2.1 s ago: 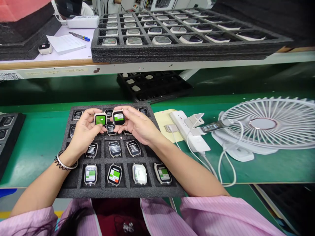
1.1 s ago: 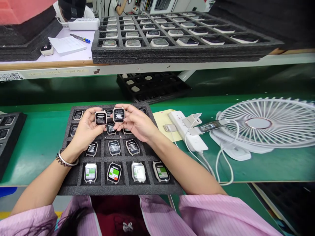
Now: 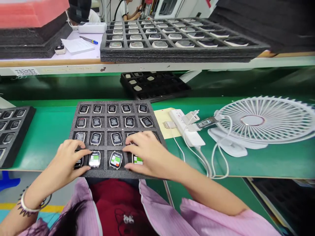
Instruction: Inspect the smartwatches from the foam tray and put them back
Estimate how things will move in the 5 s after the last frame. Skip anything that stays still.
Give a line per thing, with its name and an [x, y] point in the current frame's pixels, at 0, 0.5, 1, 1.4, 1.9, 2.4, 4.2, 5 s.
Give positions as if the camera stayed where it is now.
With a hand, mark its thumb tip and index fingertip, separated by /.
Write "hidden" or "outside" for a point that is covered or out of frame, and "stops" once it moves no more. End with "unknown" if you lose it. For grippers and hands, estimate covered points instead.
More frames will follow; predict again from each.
white square smartwatch: [94, 159] [96, 160] [99, 96] [105, 109] [106, 111] [107, 111] hidden [103, 110]
white square smartwatch: [116, 160] [111, 162] [131, 95] [118, 109] [120, 110] [120, 110] hidden [119, 110]
left hand: [85, 162]/[89, 152] [92, 163]/[95, 153] [105, 104]/[97, 90] [111, 113]/[105, 102] [107, 108]/[106, 105] [109, 109]/[106, 106] unknown
right hand: [127, 160]/[127, 150] [112, 167]/[114, 159] [129, 109]/[128, 91] [117, 116]/[115, 105] [117, 108]/[116, 105] [117, 112]/[116, 106] unknown

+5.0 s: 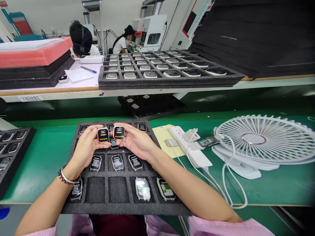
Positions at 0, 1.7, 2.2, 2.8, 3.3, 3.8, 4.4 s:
white square smartwatch: [103, 134] hidden hidden [101, 132] [107, 139] [109, 140] [110, 142]
white square smartwatch: [119, 132] hidden hidden [127, 129] [120, 136] [122, 136] [122, 137]

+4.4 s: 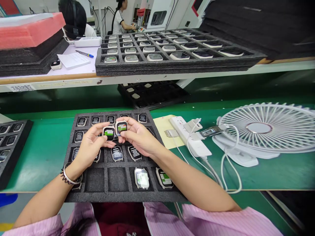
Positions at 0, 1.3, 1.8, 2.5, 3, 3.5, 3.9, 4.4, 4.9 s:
white square smartwatch: [109, 133] [103, 129] [103, 131] [103, 133] [105, 133] [105, 132] [105, 131] [106, 133] [105, 130]
left hand: [109, 136]/[109, 124] [110, 136]/[103, 120] [110, 135]/[103, 123] stops
right hand: [120, 134]/[117, 122] [118, 136]/[114, 121] [117, 136]/[113, 122] [117, 134]/[113, 124] [116, 135]/[113, 125] [118, 137]/[114, 124] [118, 136]/[114, 123] [115, 132]/[116, 126] [117, 141]/[114, 120]

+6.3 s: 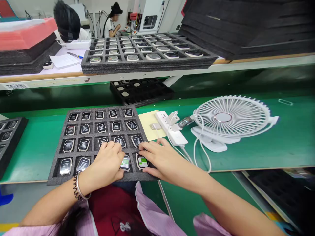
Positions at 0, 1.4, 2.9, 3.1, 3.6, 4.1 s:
white square smartwatch: [125, 163] [89, 118] [91, 118] [91, 118] [74, 159] [73, 109]
white square smartwatch: [142, 162] [100, 116] [101, 116] [101, 116] [93, 113] hidden
left hand: [122, 168]/[121, 160] [94, 120]/[92, 113] [94, 119]/[92, 114] [94, 121]/[92, 114] [76, 208]/[92, 153] [85, 117]/[77, 100]
right hand: [144, 167]/[140, 156] [98, 119]/[99, 112] [99, 119]/[99, 113] [100, 120]/[99, 112] [96, 123]/[92, 108] unknown

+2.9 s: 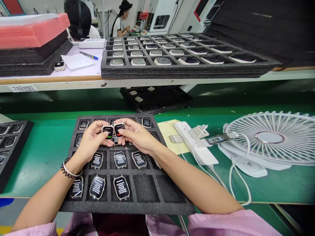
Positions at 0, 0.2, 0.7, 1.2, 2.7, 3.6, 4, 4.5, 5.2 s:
white square smartwatch: [108, 132] [108, 131] hidden [96, 128] [107, 129] stops
right hand: [117, 132]/[115, 124] [118, 134]/[115, 123] [120, 143]/[112, 121] unknown

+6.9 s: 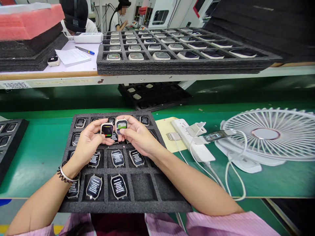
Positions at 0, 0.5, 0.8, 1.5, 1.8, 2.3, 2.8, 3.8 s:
white square smartwatch: [107, 130] [106, 129] [106, 129] [103, 118] [94, 73] outside hidden [102, 131]
white square smartwatch: [122, 127] [121, 126] [121, 126] [119, 118] [120, 72] hidden hidden [116, 130]
left hand: [108, 135]/[107, 121] [108, 134]/[107, 120] [108, 134]/[106, 120] [103, 121]/[102, 105] [92, 81]/[92, 50] unknown
right hand: [119, 132]/[117, 120] [121, 134]/[117, 120] [121, 135]/[118, 120] [122, 109]/[116, 108] [125, 55]/[116, 55] unknown

